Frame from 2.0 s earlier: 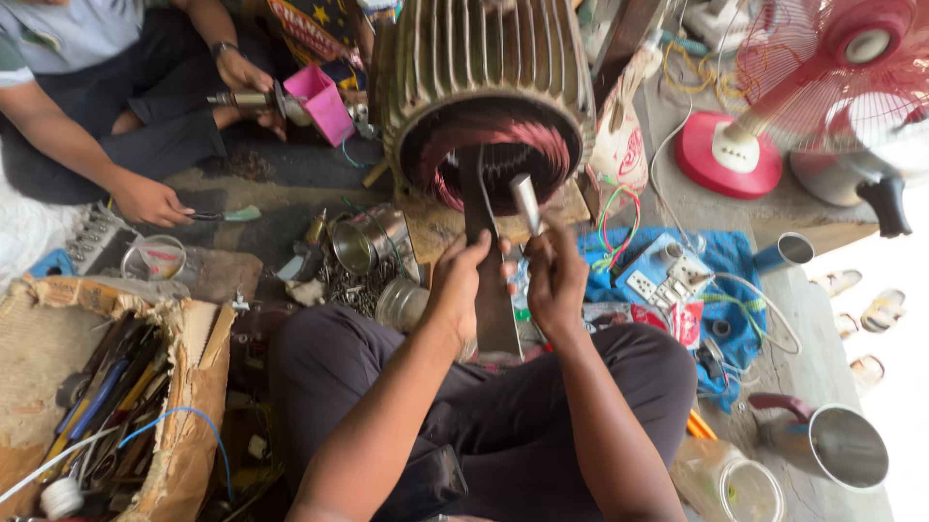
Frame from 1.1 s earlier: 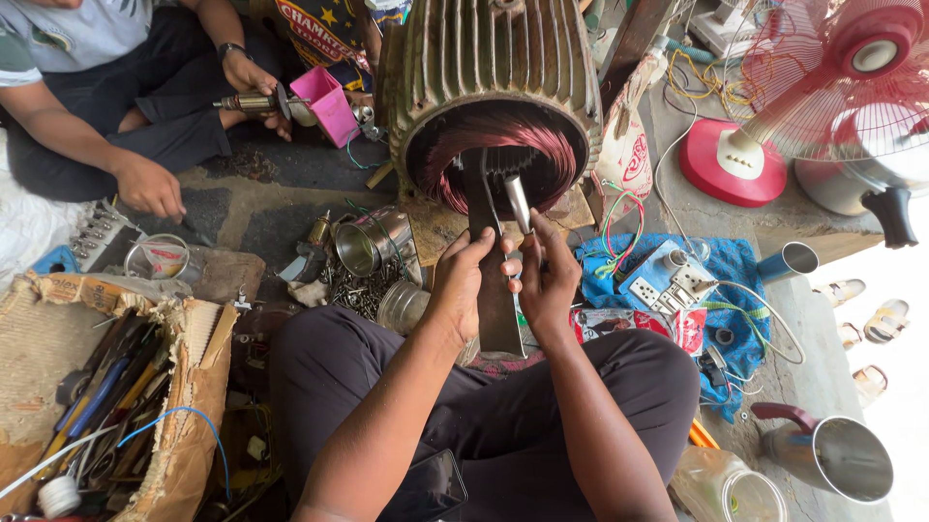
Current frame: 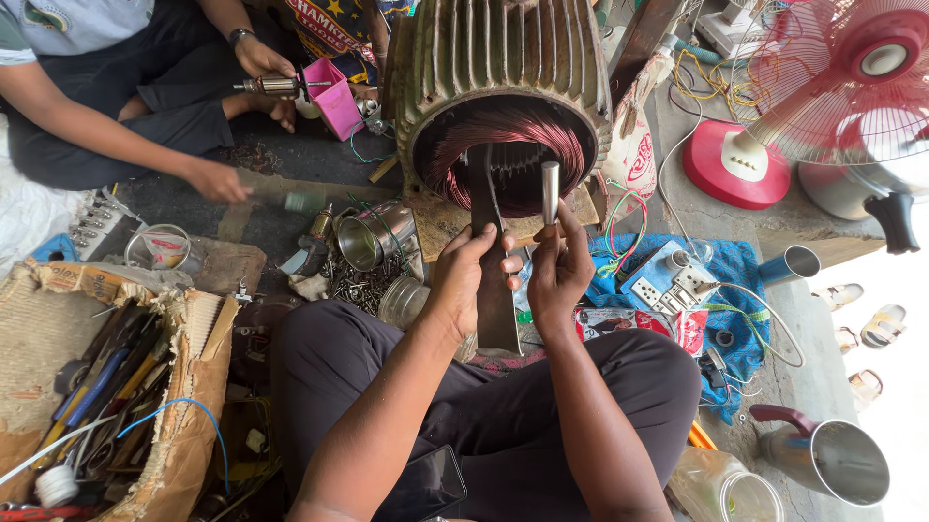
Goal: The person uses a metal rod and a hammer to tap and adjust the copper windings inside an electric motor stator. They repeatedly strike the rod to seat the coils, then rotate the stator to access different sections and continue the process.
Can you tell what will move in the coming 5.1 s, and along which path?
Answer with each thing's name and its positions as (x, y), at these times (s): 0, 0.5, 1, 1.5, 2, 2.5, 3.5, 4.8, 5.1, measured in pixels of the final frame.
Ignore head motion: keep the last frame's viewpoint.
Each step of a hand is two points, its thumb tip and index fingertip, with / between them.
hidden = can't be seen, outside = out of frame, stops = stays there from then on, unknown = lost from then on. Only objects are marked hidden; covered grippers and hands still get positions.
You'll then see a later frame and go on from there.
shiny steel rod: (550, 210) (547, 209) (556, 206) (509, 211) (545, 202) (548, 200) (549, 204) (525, 211) (503, 219)
right hand: (550, 232)/(559, 206) (548, 228)/(557, 202) (554, 227)/(566, 200) (523, 236)/(520, 195) (547, 224)/(559, 194) (547, 224)/(559, 195) (552, 225)/(561, 197) (531, 236)/(537, 207) (515, 244)/(509, 206)

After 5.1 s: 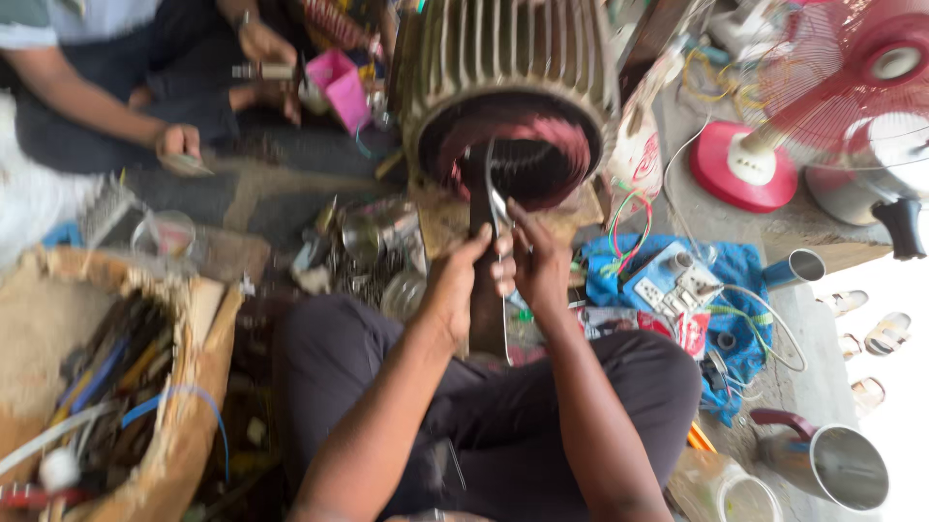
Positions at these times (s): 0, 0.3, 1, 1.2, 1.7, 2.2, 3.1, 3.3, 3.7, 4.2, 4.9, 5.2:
shiny steel rod: (505, 218) (521, 224) (515, 202) (508, 201) (545, 209) (548, 202) (509, 208) (547, 202) (505, 210) (574, 206) (520, 218) (512, 213)
left hand: (487, 226)/(498, 234) (485, 229)/(491, 234) (491, 228)/(505, 228) (494, 226)/(508, 227) (495, 226)/(499, 230) (490, 221)/(496, 224) (493, 240)/(503, 238) (487, 244)/(494, 247) (489, 255)/(496, 258) (483, 259)/(488, 264) (488, 245)/(496, 242) (496, 234)/(508, 238)
right hand: (517, 242)/(511, 204) (529, 237)/(529, 210) (526, 232)/(523, 190) (521, 233)/(517, 189) (543, 228)/(558, 196) (545, 225)/(559, 193) (523, 235)/(521, 198) (548, 227)/(562, 193) (517, 248)/(519, 203) (562, 237)/(574, 215) (526, 231)/(525, 202) (521, 246)/(525, 209)

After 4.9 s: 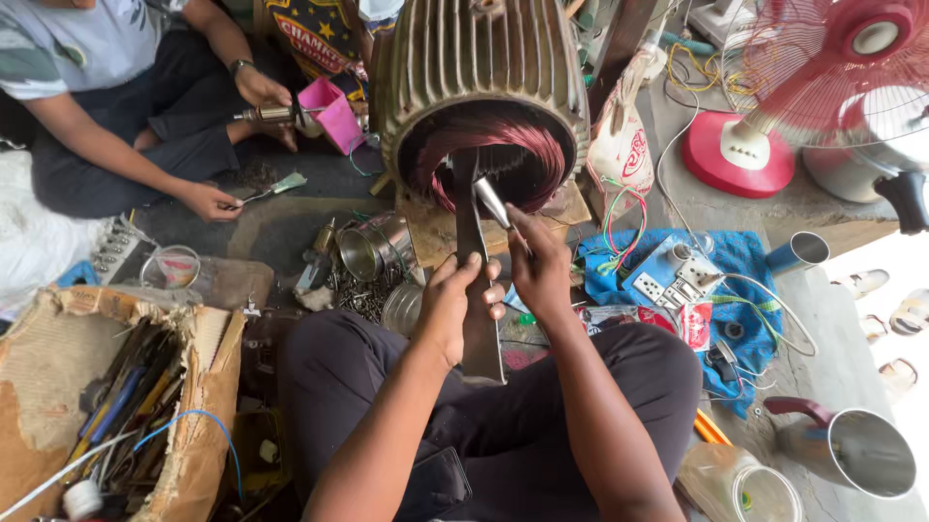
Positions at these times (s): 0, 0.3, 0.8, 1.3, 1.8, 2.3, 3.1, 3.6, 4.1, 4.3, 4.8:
shiny steel rod: (504, 219) (497, 214) (520, 212) (525, 221) (509, 204) (515, 195) (514, 189) (516, 190) (488, 186) (507, 183) (485, 189)
left hand: (472, 247)/(480, 244) (479, 236)/(491, 239) (476, 227)/(484, 230) (472, 259)/(478, 264) (476, 232)/(484, 236) (473, 228)/(479, 232) (479, 227)/(485, 232) (471, 236)/(477, 241) (477, 225)/(487, 227) stops
right hand: (511, 231)/(507, 203) (508, 246)/(509, 210) (529, 228)/(530, 205) (530, 235)/(532, 216) (502, 239)/(514, 197) (517, 204)/(527, 180) (516, 225)/(515, 210) (517, 217)/(518, 203) (503, 227)/(492, 214) (511, 204)/(513, 187) (502, 222)/(490, 209)

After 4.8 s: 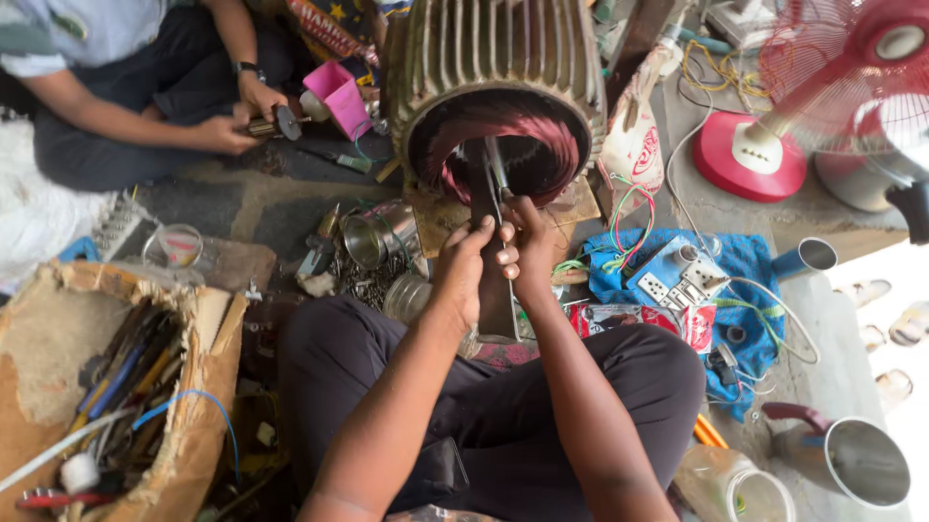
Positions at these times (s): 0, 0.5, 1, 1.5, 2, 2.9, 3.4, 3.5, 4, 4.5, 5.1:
flat dark metal bar: (488, 241) (488, 235) (487, 240) (492, 254) (485, 246) (482, 246) (474, 250) stops
shiny steel rod: (501, 181) (510, 177) (519, 186) (510, 195) (521, 192) (527, 197) (495, 205) (502, 205) (537, 206) (506, 208) (506, 207)
left hand: (490, 218)/(502, 218) (492, 211)/(503, 219) (486, 215)/(498, 219) (496, 237)/(506, 237) (487, 224)/(490, 228) (485, 229)/(491, 234) (478, 233)/(490, 228) (476, 235)/(490, 235) (479, 249)/(484, 253) (480, 249)/(490, 250) (484, 242)/(490, 241)
right hand: (516, 215)/(504, 201) (516, 216)/(510, 207) (524, 212)/(522, 199) (509, 229)/(526, 199) (518, 231)/(523, 211) (517, 241)/(541, 197) (504, 247)/(510, 203) (507, 243)/(514, 201) (526, 242)/(550, 210) (505, 253)/(519, 204) (509, 234)/(514, 200)

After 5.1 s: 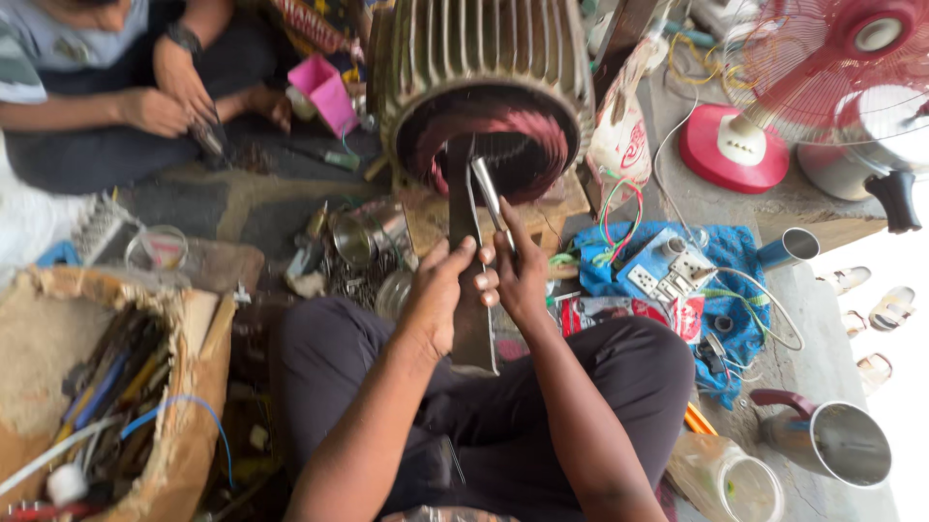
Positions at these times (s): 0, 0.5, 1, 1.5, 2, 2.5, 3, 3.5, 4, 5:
flat dark metal bar: (467, 254) (466, 256) (466, 255) (463, 262) (466, 246) (466, 244) (466, 245) (468, 237) (463, 231) (468, 238)
shiny steel rod: (493, 206) (512, 201) (524, 202) (486, 204) (483, 196) (484, 186) (511, 184) (487, 174) (484, 170) (499, 178)
left hand: (473, 241)/(479, 241) (468, 243)/(473, 246) (466, 242)/(471, 245) (466, 253)/(476, 254) (471, 238)/(482, 241) (472, 235)/(482, 232) (468, 218)/(482, 215) (472, 218)/(482, 215) (469, 210)/(481, 212) (469, 216)/(472, 218)
right hand: (498, 233)/(502, 199) (510, 236)/(523, 202) (520, 232)/(541, 198) (494, 240)/(499, 209) (497, 248)/(498, 208) (489, 235)/(487, 209) (504, 218)/(514, 193) (492, 222)/(491, 194) (489, 207)/(489, 182) (500, 202)/(502, 184)

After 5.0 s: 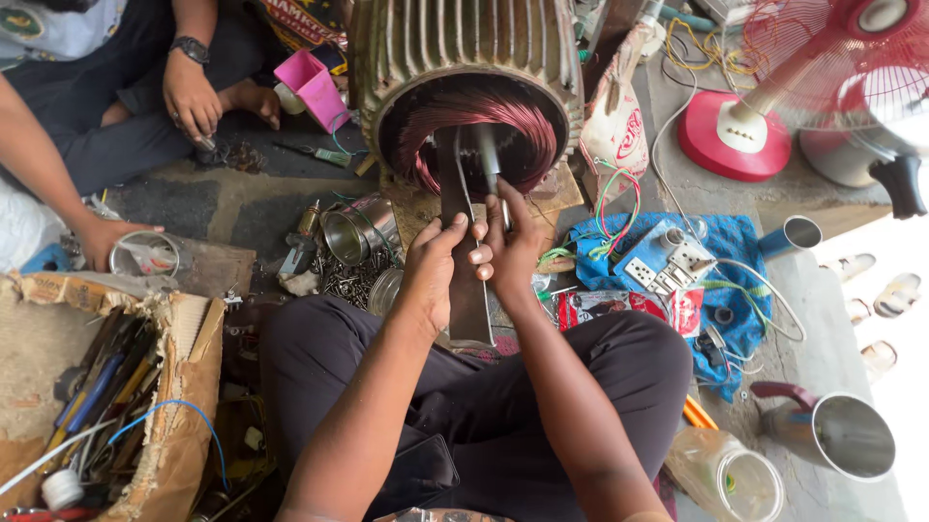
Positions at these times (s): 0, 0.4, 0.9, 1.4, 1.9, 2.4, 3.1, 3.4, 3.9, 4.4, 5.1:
flat dark metal bar: (460, 236) (462, 239) (457, 260) (461, 232) (456, 249) (460, 245) (449, 244) (447, 241) (451, 244) (449, 243) (461, 243)
shiny steel rod: (492, 174) (477, 177) (492, 182) (497, 176) (490, 179) (482, 176) (482, 176) (498, 175) (491, 177) (466, 176) (490, 177)
left hand: (460, 215)/(464, 216) (463, 218)/(475, 217) (457, 251)/(461, 252) (459, 205)/(471, 203) (458, 232)/(464, 235) (464, 230)/(477, 224) (453, 232)/(461, 227) (451, 221)/(454, 223) (453, 225)/(455, 222) (456, 225)/(466, 220) (464, 226)/(469, 226)
right hand: (493, 199)/(496, 181) (489, 219)/(478, 189) (487, 205)/(491, 191) (500, 199)/(497, 178) (492, 203)/(498, 179) (482, 229)/(499, 185) (481, 216)/(496, 183) (496, 206)/(510, 178) (489, 208)/(502, 176) (466, 225)/(481, 180) (492, 212)/(501, 184)

